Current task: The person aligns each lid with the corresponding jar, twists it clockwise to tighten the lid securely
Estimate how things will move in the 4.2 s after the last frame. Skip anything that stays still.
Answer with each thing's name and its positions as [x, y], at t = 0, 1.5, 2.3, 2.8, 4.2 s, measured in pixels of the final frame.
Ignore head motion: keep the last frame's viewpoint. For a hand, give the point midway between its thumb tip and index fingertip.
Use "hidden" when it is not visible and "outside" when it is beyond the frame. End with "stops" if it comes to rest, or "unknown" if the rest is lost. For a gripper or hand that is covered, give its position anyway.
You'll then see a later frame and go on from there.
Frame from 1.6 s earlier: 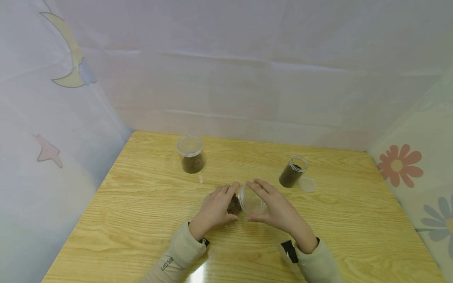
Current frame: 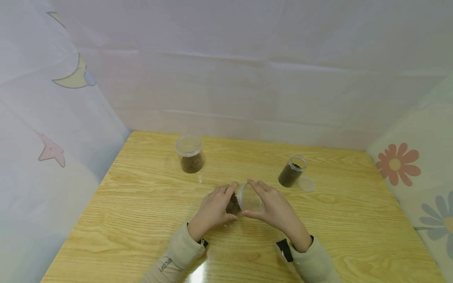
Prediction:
wide clear jar with brown contents: [234, 204] [236, 196] [234, 178] [237, 169] [236, 159]
large clear round lid: [251, 199] [242, 187] [237, 168] [239, 160] [237, 147]
left hand: [242, 203] [242, 194] [238, 176] [241, 167] [239, 156]
right hand: [250, 198] [270, 198] [270, 205] [271, 206] [275, 206]

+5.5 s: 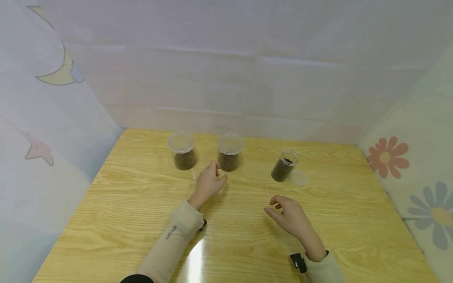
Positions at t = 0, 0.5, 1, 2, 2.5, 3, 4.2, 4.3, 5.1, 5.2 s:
left hand: [227, 173] [236, 174] [247, 179] [263, 180] [270, 170] [278, 166] [292, 161] [292, 162] [287, 162] [285, 162]
right hand: [271, 208] [279, 207] [287, 208] [290, 209] [290, 208] [292, 209] [302, 204] [302, 203] [307, 190] [307, 189]

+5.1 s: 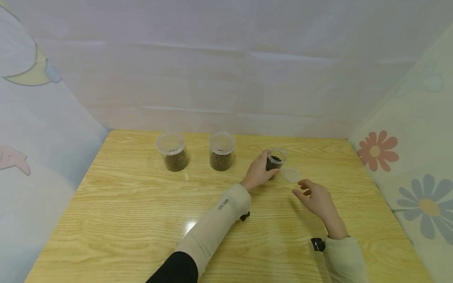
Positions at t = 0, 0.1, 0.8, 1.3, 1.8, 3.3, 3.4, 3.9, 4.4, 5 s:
narrow clear jar with dark contents: [274, 163] [273, 163] [266, 167] [265, 168] [263, 171] [246, 182] [245, 182] [237, 184] [228, 187] [220, 187]
small clear round lid: [292, 175] [292, 175] [292, 175] [290, 174] [288, 174] [273, 186] [272, 186] [265, 189] [257, 193] [248, 193]
left hand: [281, 160] [279, 160] [273, 165] [273, 168] [270, 169] [254, 182] [253, 182] [244, 183] [236, 187] [228, 187]
right hand: [301, 188] [301, 187] [297, 176] [292, 173] [291, 173] [276, 185] [274, 186] [267, 189] [258, 192] [251, 192]

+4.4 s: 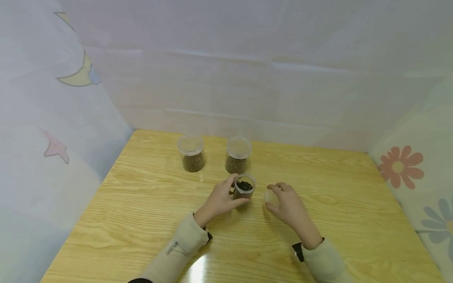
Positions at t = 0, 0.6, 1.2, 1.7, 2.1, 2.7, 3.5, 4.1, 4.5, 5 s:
narrow clear jar with dark contents: [243, 189] [235, 188] [227, 188] [227, 189] [227, 190] stops
small clear round lid: [270, 197] [262, 197] [255, 198] [255, 199] [256, 199] [258, 197] [248, 189] [245, 191] stops
left hand: [250, 190] [242, 189] [235, 188] [233, 190] [232, 192] [233, 193] [236, 194] stops
right hand: [272, 196] [264, 196] [257, 197] [257, 200] [258, 200] [259, 197] [247, 189] [244, 190] stops

